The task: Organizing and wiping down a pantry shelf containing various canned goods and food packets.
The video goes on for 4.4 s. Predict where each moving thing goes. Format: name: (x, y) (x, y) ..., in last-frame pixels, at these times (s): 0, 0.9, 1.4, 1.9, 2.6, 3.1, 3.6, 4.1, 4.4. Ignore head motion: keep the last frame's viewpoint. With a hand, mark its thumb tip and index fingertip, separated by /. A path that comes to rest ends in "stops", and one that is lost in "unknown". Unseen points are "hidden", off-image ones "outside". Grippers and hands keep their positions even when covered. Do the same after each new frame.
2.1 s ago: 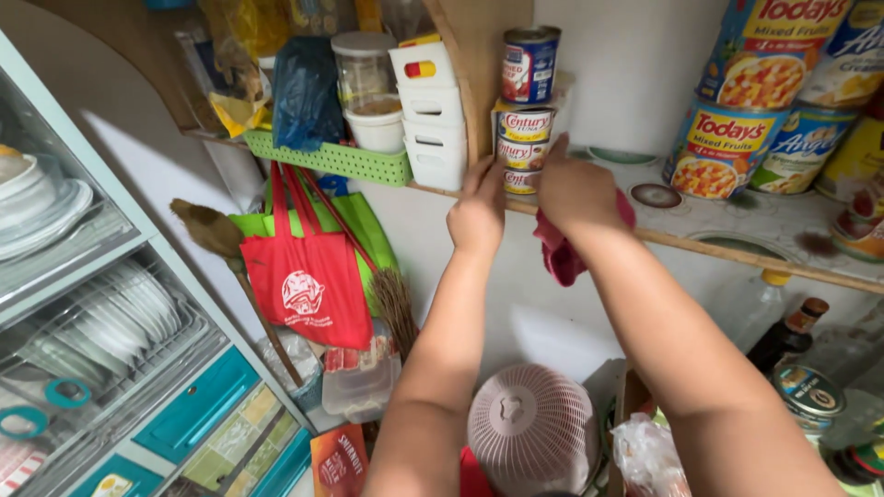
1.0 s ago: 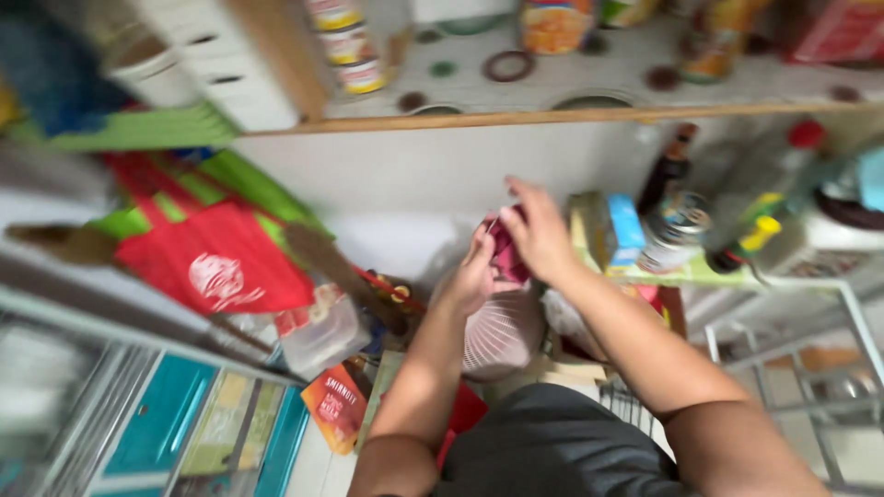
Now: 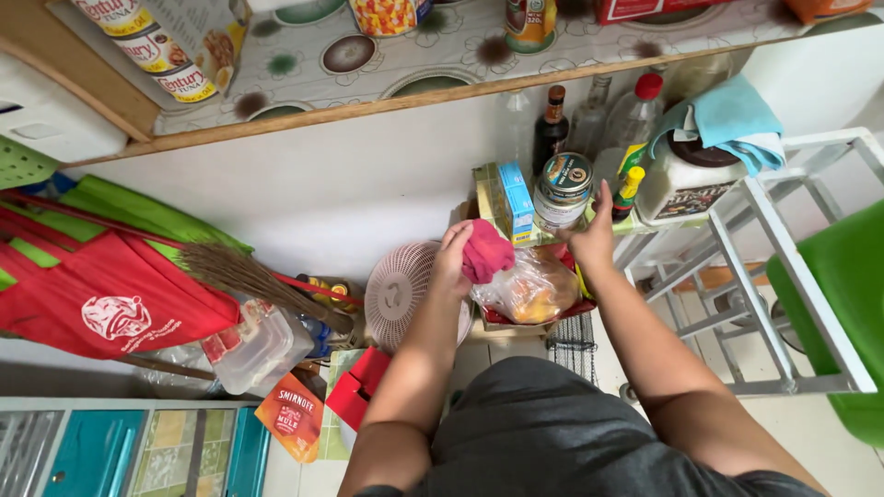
pink cleaning cloth: (486, 251) (487, 257) (483, 253) (487, 254) (498, 270) (479, 273) (476, 279) (424, 284) (327, 259)
small teal tuna can: (566, 178) (569, 185) (569, 184) (572, 179) (519, 220) (488, 226) (484, 230) (407, 232) (276, 195)
white chicken can: (559, 203) (559, 203) (559, 203) (559, 203) (559, 203) (562, 200) (569, 199) (483, 218) (315, 88)
left hand: (465, 225)/(470, 221) (467, 232)/(471, 228) (463, 228)/(466, 224) (467, 225)/(474, 223) (493, 226)/(502, 225) (472, 233)/(482, 244) (467, 235)/(479, 245) (395, 238)/(413, 235) (257, 206)/(297, 190)
right hand: (553, 231)/(604, 179) (549, 215)/(585, 169) (550, 214)/(588, 162) (551, 198)/(580, 166) (509, 252)/(529, 199) (551, 228)/(595, 188) (550, 219)/(589, 190) (474, 264)/(506, 200) (313, 152)/(345, 52)

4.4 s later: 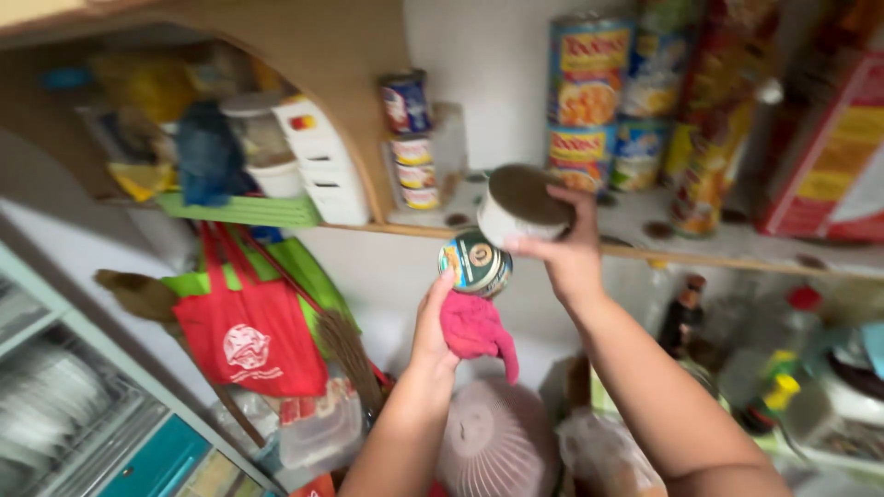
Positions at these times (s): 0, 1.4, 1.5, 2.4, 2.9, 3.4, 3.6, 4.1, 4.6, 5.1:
pink cleaning cloth: (475, 329) (453, 285) (466, 302) (596, 415) (570, 411) (465, 282) (431, 243) (413, 230) (430, 231) (462, 276)
small teal tuna can: (475, 262) (454, 220) (470, 236) (624, 359) (593, 355) (471, 207) (430, 164) (410, 158) (427, 157) (472, 207)
white chicken can: (525, 206) (442, 80) stops
white chicken can: (695, 382) (695, 382) (695, 382) (693, 386) (724, 395) (526, 129) (469, 46) (436, 30) (424, 30) (424, 30)
left hand: (446, 271)/(473, 270) (433, 236)/(443, 242) (451, 251)/(460, 255) (592, 359)/(601, 369) (562, 356)/(569, 363) (436, 218)/(464, 226) (397, 175)/(427, 175) (386, 168)/(409, 169) (404, 170)/(429, 174) (438, 206)/(470, 220)
right hand: (509, 243)/(551, 191) (494, 182)/(490, 145) (516, 223)/(505, 197) (670, 407)/(723, 368) (694, 422)/(772, 386) (521, 157)/(566, 97) (452, 63)/(503, 17) (419, 23)/(465, 1) (432, 25)/outside (496, 257)/(492, 184)

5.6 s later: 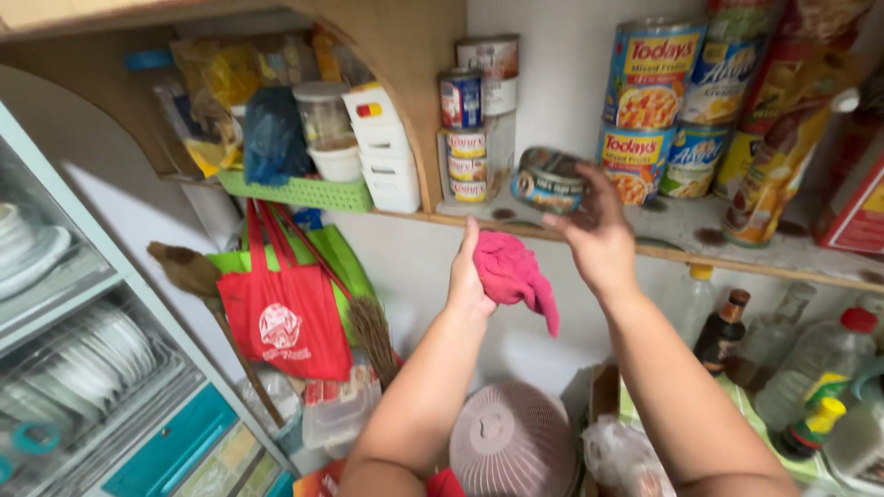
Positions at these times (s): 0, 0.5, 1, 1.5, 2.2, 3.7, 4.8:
pink cleaning cloth: (512, 272) (490, 221) (484, 227) (482, 240) (658, 222) (627, 214) (528, 200)
small teal tuna can: (550, 181) (516, 21) (491, 24) (503, 25) stops
stack of two Today's mixed fruit cans: (644, 121) (644, 121) (644, 121) (644, 121) (636, 133) (572, 121) (572, 121)
left hand: (470, 220)/(509, 237) (441, 176)/(467, 182) (442, 186)/(449, 195) (445, 220)/(453, 221) (602, 192)/(597, 168) (573, 281)/(581, 257) (554, 289)/(562, 273)
right hand: (545, 223)/(574, 170) (496, 49)/outside (486, 36)/(508, 1) (497, 241)/(494, 196) (658, 193)/(680, 143) (639, 218)/(640, 209) (534, 223)/(538, 223)

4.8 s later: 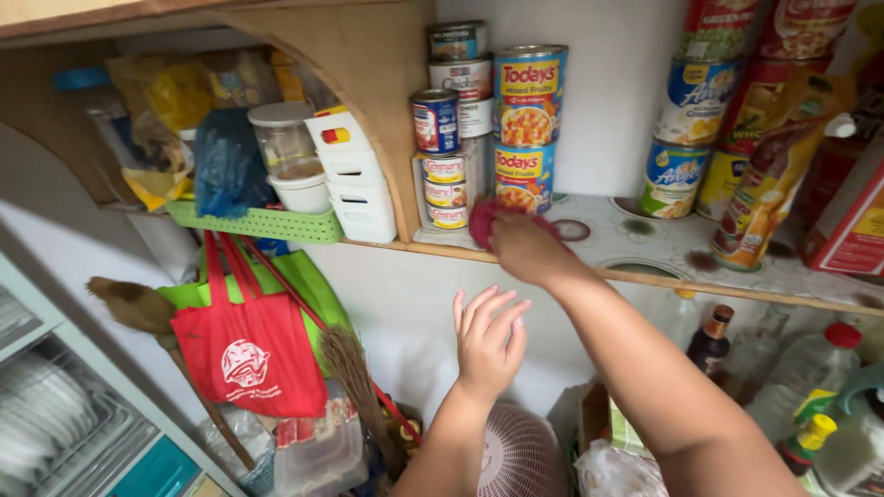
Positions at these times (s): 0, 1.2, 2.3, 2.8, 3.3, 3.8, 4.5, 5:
pink cleaning cloth: (489, 224) (792, 292) (776, 258) (684, 258) (743, 265) (723, 267) (558, 257) (553, 263)
stack of Angel cream and green pea cans: (696, 104) (696, 104) (666, 98) (624, 104) (624, 104) (637, 119) stops
yellow sauce pouch with spout: (773, 173) (773, 173) (773, 173) (773, 173) (807, 165) (737, 156) (521, 159) (507, 159)
left hand: (517, 321)/(524, 305) (700, 264)/(692, 220) (672, 187)/(618, 166) (631, 189)/(577, 166) (618, 205)/(594, 192) (566, 253)/(556, 240) (519, 215)/(499, 194) (511, 210)/(486, 184)
right hand: (496, 247)/(501, 247) (804, 291)/(791, 255) (776, 217)/(828, 204) (678, 224)/(688, 193) (750, 222)/(809, 196) (706, 212)/(750, 198) (527, 207)/(542, 190) (530, 211)/(524, 189)

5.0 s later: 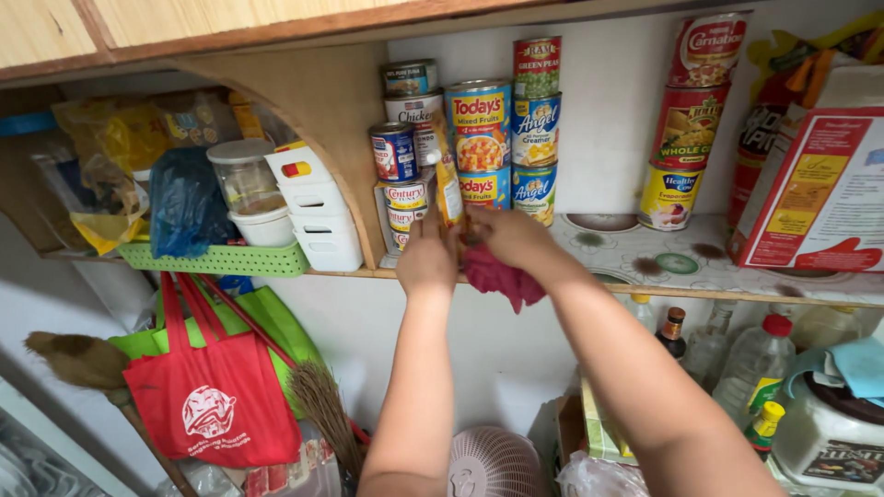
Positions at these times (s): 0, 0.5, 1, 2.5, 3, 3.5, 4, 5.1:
pink cleaning cloth: (501, 275) (644, 258) (657, 246) (615, 229) (546, 241) (671, 213) (573, 242) (571, 332)
yellow sauce pouch with spout: (447, 179) (457, 195) stops
stack of Carnation, corn and milk cans: (689, 127) (689, 127) (675, 120) (598, 202) stops
left hand: (458, 227)/(433, 204) (570, 240)/(563, 219) (617, 202)/(606, 187) (468, 256)/(467, 235) (469, 264)/(467, 252) (472, 269)/(471, 259) (470, 300)/(468, 290) (528, 360)/(520, 340)
right hand: (475, 227)/(469, 207) (655, 203)/(703, 176) (663, 202)/(683, 182) (606, 255)/(599, 250) (552, 266)/(541, 256) (638, 268)/(642, 264) (578, 267)/(569, 253) (587, 337)/(566, 309)

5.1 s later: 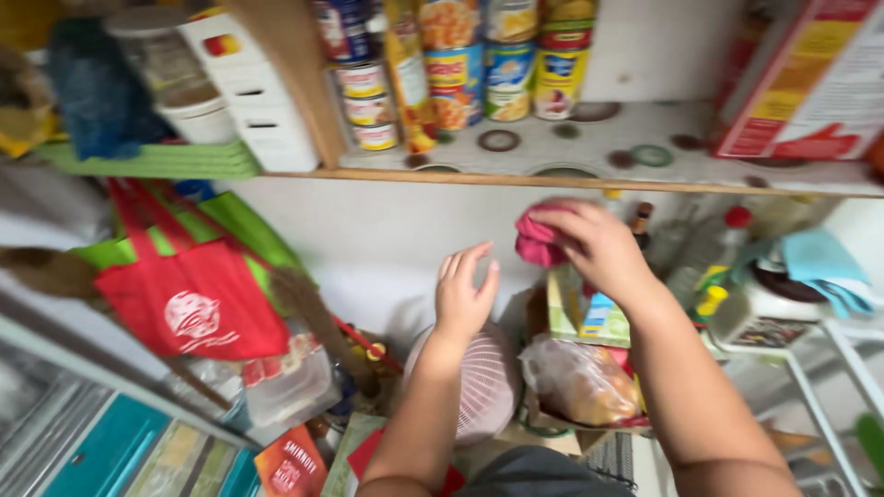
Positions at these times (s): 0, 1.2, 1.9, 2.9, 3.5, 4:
pink cleaning cloth: (540, 237) (677, 430) (662, 275) (630, 287) (658, 286) (576, 293)
blue Nestle cream twin pack: (599, 312) (599, 312) (599, 312) (616, 273) (605, 307) (550, 272)
left hand: (495, 266)/(487, 246) (647, 423)/(647, 400) (592, 338)/(590, 318) (607, 312)/(600, 283) (584, 313)/(583, 298) (530, 305)/(531, 295)
right hand: (556, 242)/(536, 213) (703, 444)/(720, 420) (673, 254)/(680, 237) (607, 294)/(633, 274) (631, 283)/(659, 255) (553, 334)/(548, 302)

